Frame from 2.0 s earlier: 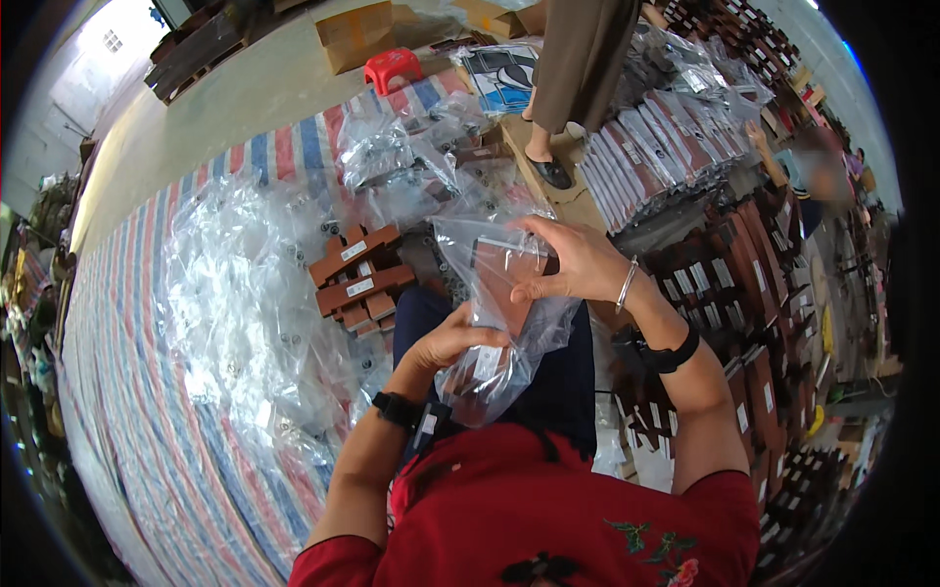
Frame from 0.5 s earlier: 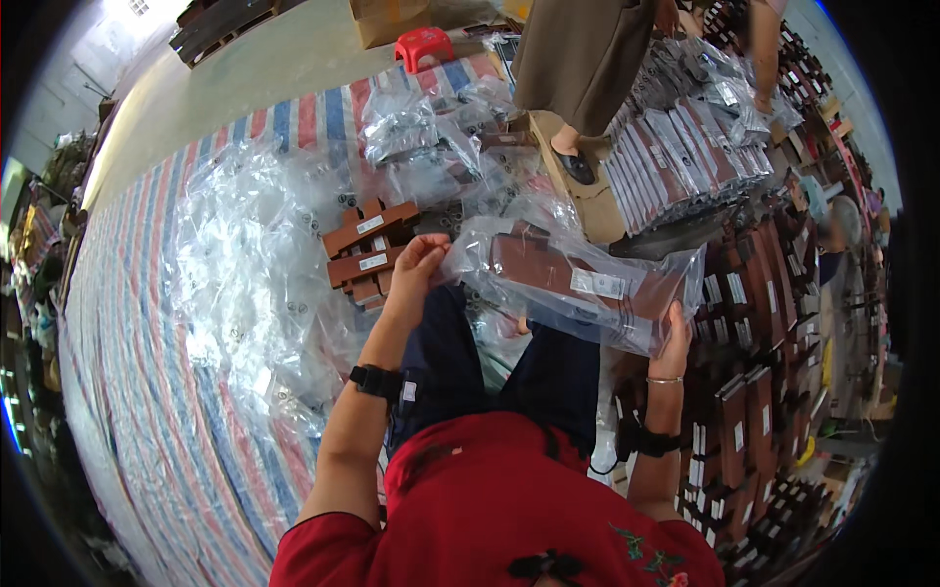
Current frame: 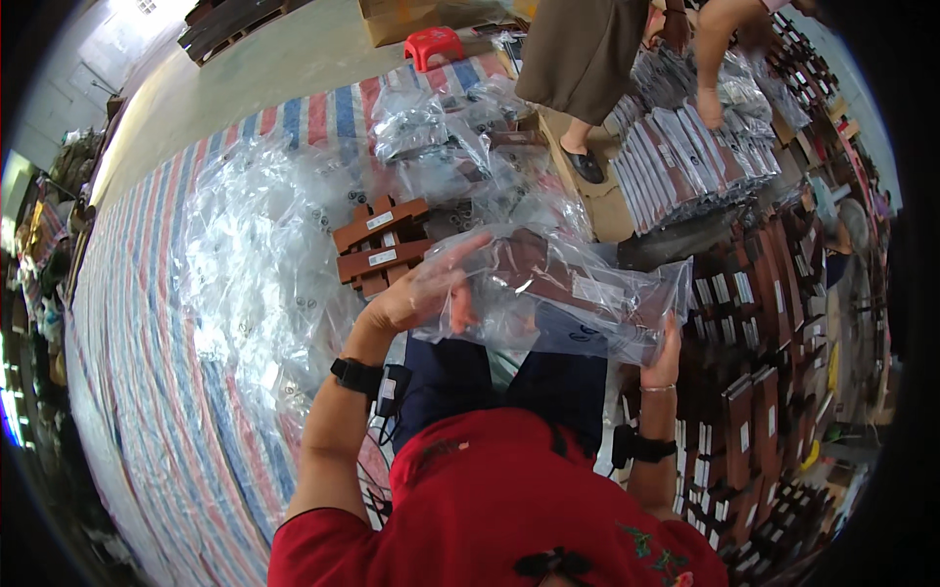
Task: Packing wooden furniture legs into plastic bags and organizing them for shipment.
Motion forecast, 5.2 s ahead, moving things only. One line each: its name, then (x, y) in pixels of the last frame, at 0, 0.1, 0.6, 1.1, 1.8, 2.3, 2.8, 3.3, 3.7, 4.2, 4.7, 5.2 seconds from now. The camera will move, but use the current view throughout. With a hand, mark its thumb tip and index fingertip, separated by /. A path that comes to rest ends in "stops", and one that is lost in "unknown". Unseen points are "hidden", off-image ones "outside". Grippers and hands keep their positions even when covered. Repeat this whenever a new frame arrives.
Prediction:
clear plastic bag: (558, 291) (549, 294) (543, 310) (514, 309) (311, 365) hidden hidden hidden hidden hidden hidden hidden
bundle of brown wooden legs: (580, 291) (572, 291) (533, 310) (454, 293) (203, 345) (412, 323) (454, 322) (486, 294) (489, 305) (490, 315) stops
thin white foam sheet: hidden hidden hidden hidden (243, 335) (442, 318) (466, 317) (497, 298) (489, 312) (478, 318) (458, 310) (456, 295)
left hand: (465, 280)/(488, 245) (481, 307)/(483, 263) (486, 291)/(493, 296) (394, 296)/(418, 281) (149, 421)/(153, 396) (338, 291)/(350, 278) (432, 252)/(439, 252) (516, 361)/(454, 292) (499, 369)/(455, 297) (490, 380)/(455, 310) (438, 355)/(414, 306) (495, 368)/(461, 306)
right hand: (670, 315)/(659, 307) (666, 316)/(656, 307) (639, 334)/(627, 328) (637, 309)/(631, 312) (420, 379)/(402, 343) (522, 316)/(475, 319) (471, 360)/(454, 329) (496, 312)/(492, 305) (502, 316)/(496, 304) (507, 316)/(502, 295) (515, 316)/(504, 300) (500, 320)/(503, 299)

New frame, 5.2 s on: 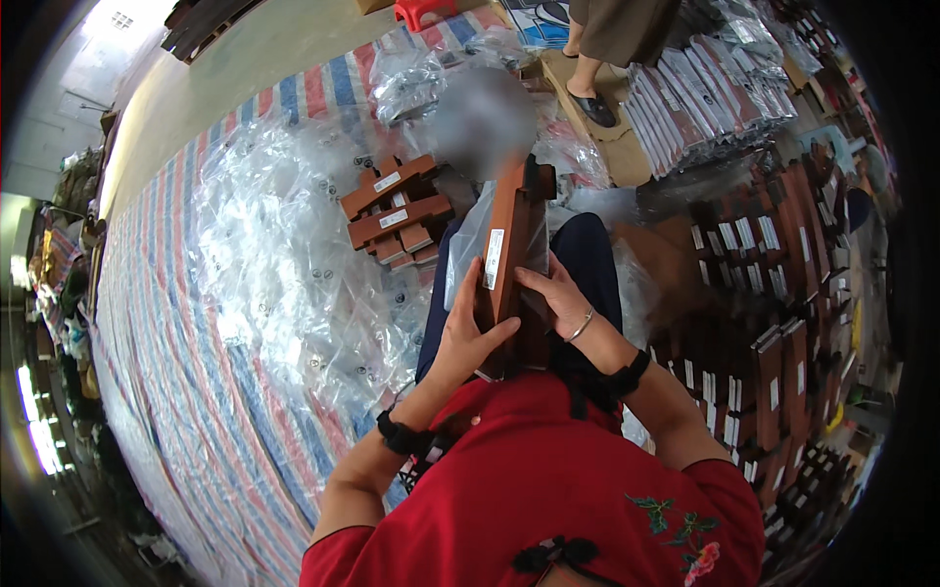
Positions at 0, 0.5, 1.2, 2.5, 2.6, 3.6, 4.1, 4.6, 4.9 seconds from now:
bundle of brown wooden legs: (513, 267) (513, 268) (509, 271) (373, 207) (377, 206) (378, 186) stops
thin white foam sheet: (473, 249) (533, 255) (534, 264) (574, 200) stops
left hand: (515, 323)/(475, 259) (522, 322)/(479, 261) (529, 312)/(487, 265) (404, 249)/(355, 228) (406, 249)/(357, 228) (348, 254)/(334, 267) (353, 262)/(362, 264) (432, 169)/(430, 151) (470, 185)/(474, 169)
right hand: (517, 272)/(519, 250) (540, 258)/(530, 268) (556, 283)/(534, 281) (630, 262)/(632, 244) (626, 259)/(628, 241) (596, 237)/(596, 228) (592, 240)/(593, 232) (585, 241)/(586, 233) (602, 250)/(603, 245)

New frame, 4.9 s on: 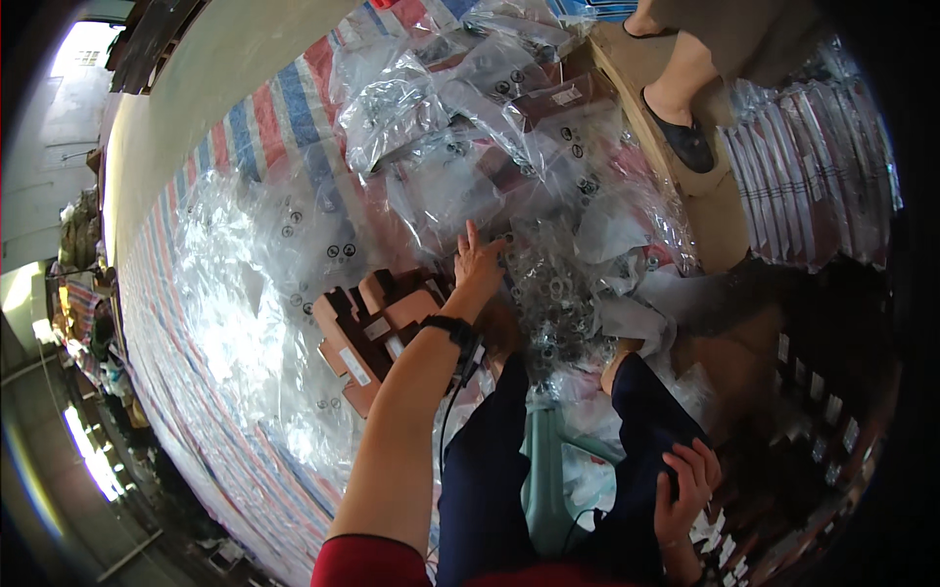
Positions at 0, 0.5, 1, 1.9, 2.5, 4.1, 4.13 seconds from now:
clear plastic bag: (445, 191) (439, 192) (288, 230) hidden hidden hidden hidden
clear plastic bag: hidden hidden (476, 182) (476, 182) (490, 174) (633, 513) (632, 512)
foam-wrapped brown wooden legs: hidden hidden hidden (495, 209) (495, 198) (599, 484) (598, 484)
left hand: (499, 270)/(502, 241) (473, 235)/(467, 218) (225, 309)/(205, 302) (487, 229)/(429, 211) (466, 215)/(455, 215) (455, 450)/(457, 416) (456, 469)/(447, 422)
right hand: (665, 477)/(670, 463) (680, 479)/(683, 466) (669, 470)/(671, 457) (678, 482)/(679, 471) (673, 486)/(676, 472) (652, 498)/(649, 481) (651, 497)/(648, 479)

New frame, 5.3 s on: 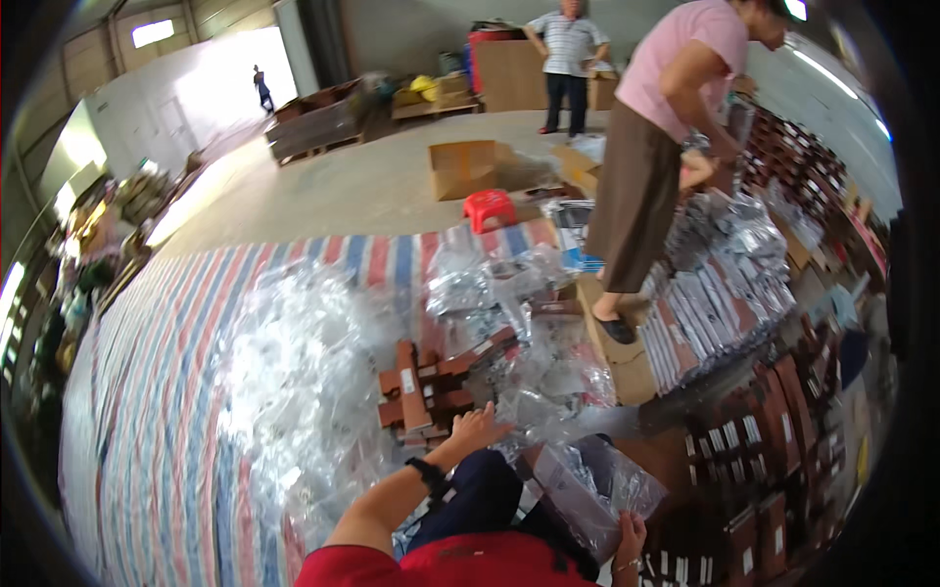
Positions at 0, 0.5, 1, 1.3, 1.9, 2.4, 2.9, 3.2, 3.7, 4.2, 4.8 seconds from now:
clear plastic bag: (587, 484) (550, 464) (557, 469) (557, 467) (550, 463) (550, 463) (546, 473) (539, 479) (534, 438) (562, 401) (580, 368)
foam-wrapped brown wooden legs: (573, 499) (552, 500) (542, 496) (544, 494) (545, 496) (540, 499) (544, 500) (533, 508) (528, 463) (516, 419) (443, 407)
left hand: (508, 431)/(489, 408) (472, 413)/(474, 403) (456, 436)/(452, 436) (454, 417)/(458, 416) (431, 410)/(446, 414) (485, 431)/(497, 421) (502, 464)/(520, 451) (517, 485)/(535, 469) (457, 462)/(466, 439) (462, 431)/(472, 424) (390, 437)/(396, 438)
right hand: (625, 515)/(622, 515) (610, 509)/(604, 518) (600, 513)/(596, 511) (602, 514)/(597, 513) (603, 516)/(601, 511) (601, 516)/(598, 513) (605, 518)/(602, 516) (613, 512)/(606, 511) (646, 438)/(631, 443) (671, 387)/(658, 392) (640, 339)/(650, 348)

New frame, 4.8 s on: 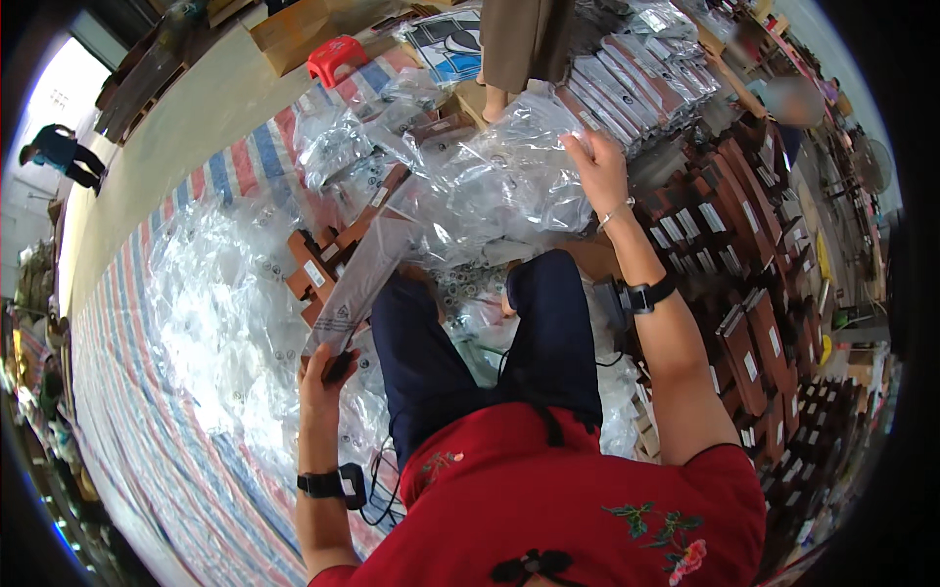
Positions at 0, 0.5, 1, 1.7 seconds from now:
clear plastic bag: (499, 183) (473, 199) (479, 183) hidden
foam-wrapped brown wooden legs: (360, 286) (322, 314) (305, 307) (223, 397)
left hand: (322, 348)/(331, 343) (296, 373)/(307, 364) (295, 386)/(312, 371) (244, 459)/(248, 444)
right hand: (564, 136)/(578, 144) (515, 147)/(520, 143) (486, 156)/(485, 152) (400, 399)/(370, 390)

